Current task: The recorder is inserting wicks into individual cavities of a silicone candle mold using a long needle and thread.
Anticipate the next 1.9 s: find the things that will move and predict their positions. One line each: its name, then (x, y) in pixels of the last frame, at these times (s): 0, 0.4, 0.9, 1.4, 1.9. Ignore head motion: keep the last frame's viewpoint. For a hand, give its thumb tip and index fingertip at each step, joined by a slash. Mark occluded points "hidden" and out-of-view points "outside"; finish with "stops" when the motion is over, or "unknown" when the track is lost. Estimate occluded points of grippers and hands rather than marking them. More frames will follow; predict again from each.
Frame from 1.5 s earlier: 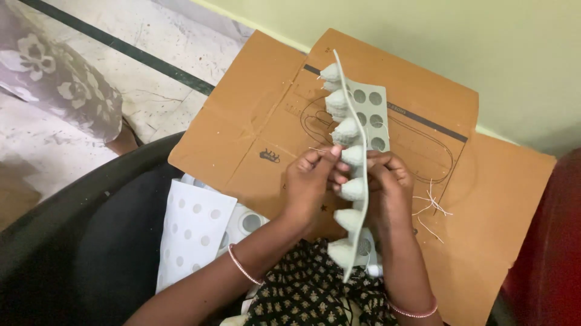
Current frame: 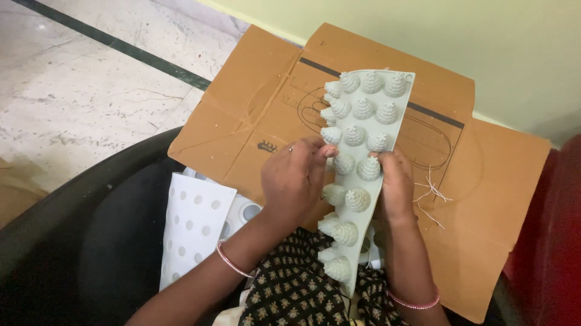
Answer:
pale green silicone candle mold: (360, 168) (359, 168) (355, 169) (353, 166) (317, 174)
long needle with white wick thread: hidden hidden (309, 139) (282, 138) hidden
left hand: (331, 149)/(322, 151) (325, 141)/(316, 146) (294, 116)/(295, 127) (258, 109)/(268, 122) (265, 142)/(268, 154)
right hand: (378, 153)/(369, 149) (378, 152)/(369, 149) (376, 155)/(365, 151) (371, 155)/(362, 148) (338, 157)/(329, 151)

